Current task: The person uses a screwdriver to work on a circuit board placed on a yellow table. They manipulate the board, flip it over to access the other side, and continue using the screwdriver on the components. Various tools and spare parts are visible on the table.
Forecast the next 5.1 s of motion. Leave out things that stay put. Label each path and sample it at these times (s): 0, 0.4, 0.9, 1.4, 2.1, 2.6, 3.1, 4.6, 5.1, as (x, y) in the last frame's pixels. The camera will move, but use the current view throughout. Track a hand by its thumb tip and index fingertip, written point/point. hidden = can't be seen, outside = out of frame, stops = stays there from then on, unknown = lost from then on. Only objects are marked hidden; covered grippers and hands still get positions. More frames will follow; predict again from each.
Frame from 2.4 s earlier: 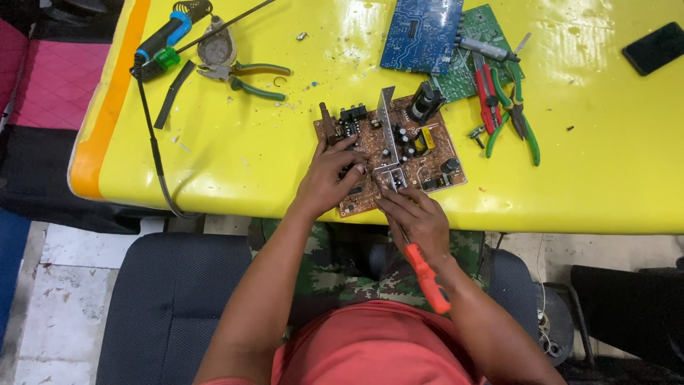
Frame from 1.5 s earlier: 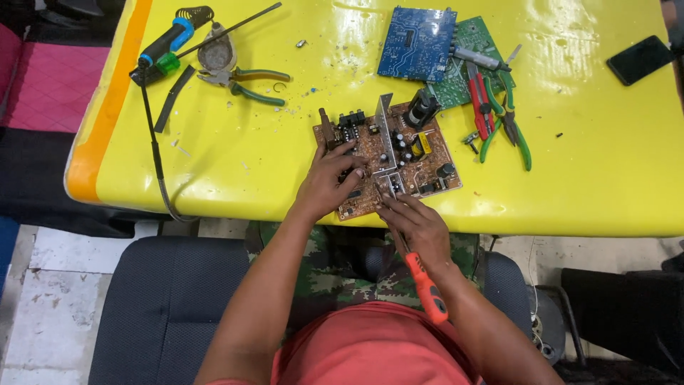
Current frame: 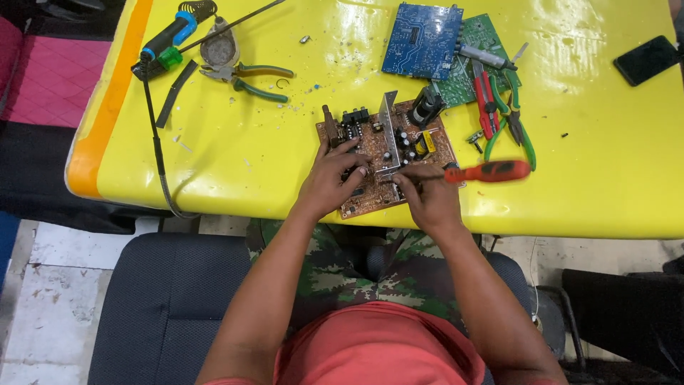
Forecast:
orange-handled screwdriver: (457, 175) (455, 198) (458, 180) (460, 187) (460, 188) (469, 187) (465, 205) (453, 201) (455, 201)
right hand: (399, 176)/(398, 174) (387, 190)/(388, 184) (392, 183)/(395, 178) (391, 187)/(395, 184) (391, 187)/(393, 184) (400, 187)/(403, 183) (400, 196)/(401, 192) (380, 203)/(386, 201) (383, 205)/(387, 204)

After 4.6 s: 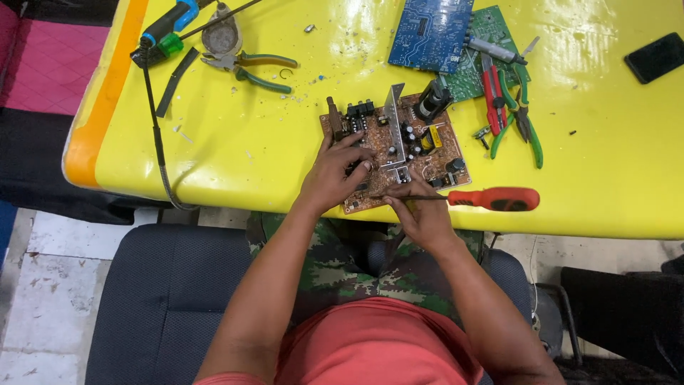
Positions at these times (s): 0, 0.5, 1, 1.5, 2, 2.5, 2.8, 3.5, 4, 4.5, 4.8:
large brown and green circuit board: (393, 150) (394, 150) (393, 150) (395, 151) (399, 151) (402, 153) (401, 148) (396, 155) (399, 155) (447, 145) (405, 116)
orange-handled screwdriver: (458, 198) (460, 198) (460, 204) (462, 204) (461, 225) (474, 238) (474, 224) (457, 234) (471, 233) (515, 231) (497, 218)
left hand: (368, 161)/(372, 164) (369, 163)/(371, 165) (369, 162)/(371, 164) (377, 174)/(378, 160) (379, 172)/(380, 163) (384, 170)/(384, 162) (394, 173)/(391, 161) (402, 189)/(389, 168) (393, 190)/(388, 173) (419, 168)/(409, 152) (412, 152)/(393, 114)
right hand: (384, 199)/(390, 196) (387, 201)/(391, 200) (396, 188)/(397, 183) (399, 187)/(395, 182) (394, 195)/(393, 190) (421, 192)/(414, 182) (458, 165)/(465, 151) (432, 184)/(433, 185) (437, 187)/(439, 181) (489, 184)/(494, 165) (462, 172)/(490, 140)

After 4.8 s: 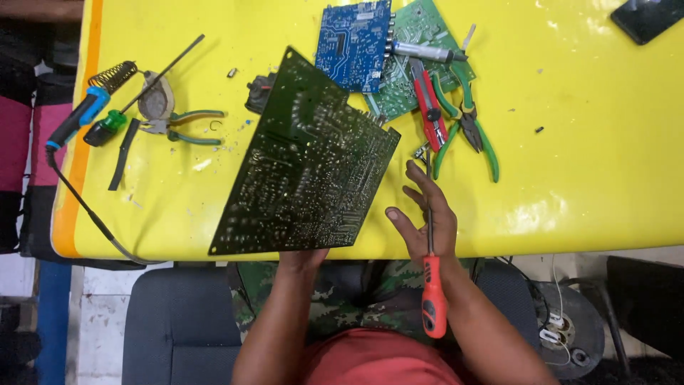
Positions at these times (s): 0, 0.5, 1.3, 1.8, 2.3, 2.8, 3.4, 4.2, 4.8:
large brown and green circuit board: (308, 166) (320, 185) (316, 174) (294, 142) (318, 174) (332, 164) (327, 155) (331, 152) (323, 150)
orange-handled screwdriver: (431, 261) (415, 237) (418, 253) (426, 252) (414, 240) (399, 236) (434, 262) (420, 247) (423, 261)
left hand: (311, 209)/(304, 161) (253, 202)/(279, 176) (289, 195)/(288, 186) (262, 143)/(282, 141) (314, 143)/(317, 145) (268, 198)/(284, 177) (279, 188)/(281, 190) (271, 190)/(273, 180) (275, 154)/(269, 138)
right hand: (389, 211)/(415, 170) (369, 199)/(393, 153) (378, 198)/(395, 166) (390, 194)/(400, 168) (372, 201)/(421, 142) (368, 199)/(404, 155) (394, 199)/(389, 164) (361, 186)/(359, 171) (368, 195)/(365, 181)

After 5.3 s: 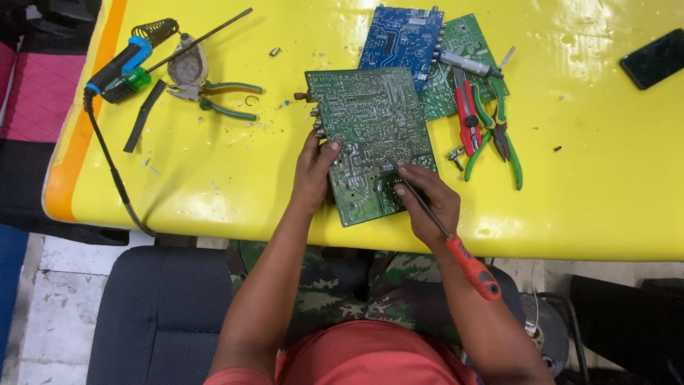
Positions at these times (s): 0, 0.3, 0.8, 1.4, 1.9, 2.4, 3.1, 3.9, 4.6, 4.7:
large brown and green circuit board: (372, 144) (374, 145) (376, 147) (381, 155) (376, 175) (372, 177) (378, 164) stops
orange-handled screwdriver: (453, 243) (469, 225) (444, 236) (462, 255) (431, 255) (429, 255) (420, 251) (434, 250) (433, 245) (437, 253)
left hand: (338, 141)/(331, 122) (336, 139)/(333, 119) (338, 139)/(331, 122) (355, 119)/(357, 107) (373, 121)/(379, 120) (326, 172)/(314, 156) (329, 138)/(330, 127) (330, 139)/(330, 124) (327, 140)/(326, 117) (326, 139)/(325, 116)
right hand: (399, 186)/(401, 171) (404, 170)/(402, 159) (383, 179)/(383, 171) (406, 189)/(408, 177) (385, 194)/(385, 186) (383, 196)/(383, 182) (383, 187)/(383, 178) (386, 187)/(386, 181) (388, 179)/(389, 174) (387, 186)/(389, 182)

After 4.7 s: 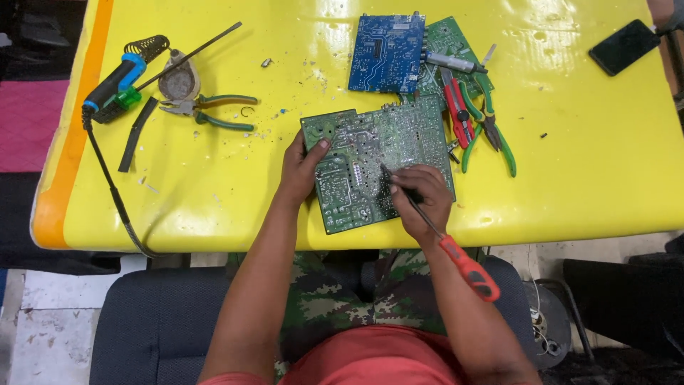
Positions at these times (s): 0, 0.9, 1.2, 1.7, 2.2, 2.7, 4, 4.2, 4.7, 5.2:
orange-handled screwdriver: (447, 243) (442, 235) (443, 243) (429, 238) (435, 240) (440, 244) (444, 243) (437, 240) (442, 242) (450, 239)

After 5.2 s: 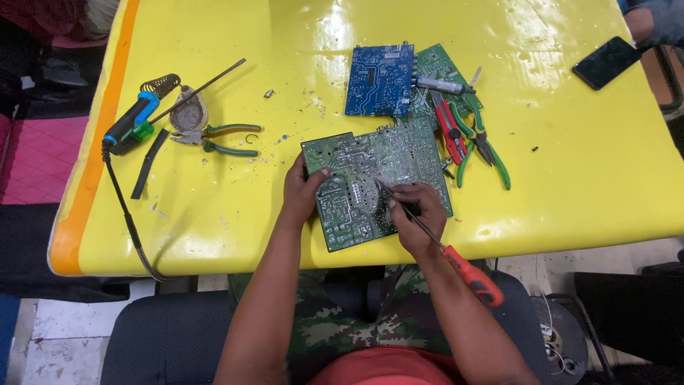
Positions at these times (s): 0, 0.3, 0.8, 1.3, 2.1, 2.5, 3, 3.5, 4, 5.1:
orange-handled screwdriver: (449, 252) (451, 255) (445, 256) (447, 255) (444, 253) (444, 254) (452, 248) (435, 253) (453, 249) (447, 262)
left hand: (327, 170)/(318, 146) (327, 171)/(320, 147) (328, 170)/(319, 146) (329, 171)/(320, 146) (329, 171)/(321, 148) (329, 171)/(322, 149) (330, 167)/(317, 145) (340, 201)/(313, 173) (330, 201)/(316, 177) (309, 202)/(307, 181)
right hand: (392, 197)/(394, 199) (390, 203)/(394, 205) (390, 202)/(395, 206) (390, 203)/(395, 206) (389, 199)/(393, 201) (388, 200)/(394, 203) (392, 198)/(397, 199) (386, 198)/(390, 196) (392, 200)/(395, 198) (384, 209)/(388, 211)

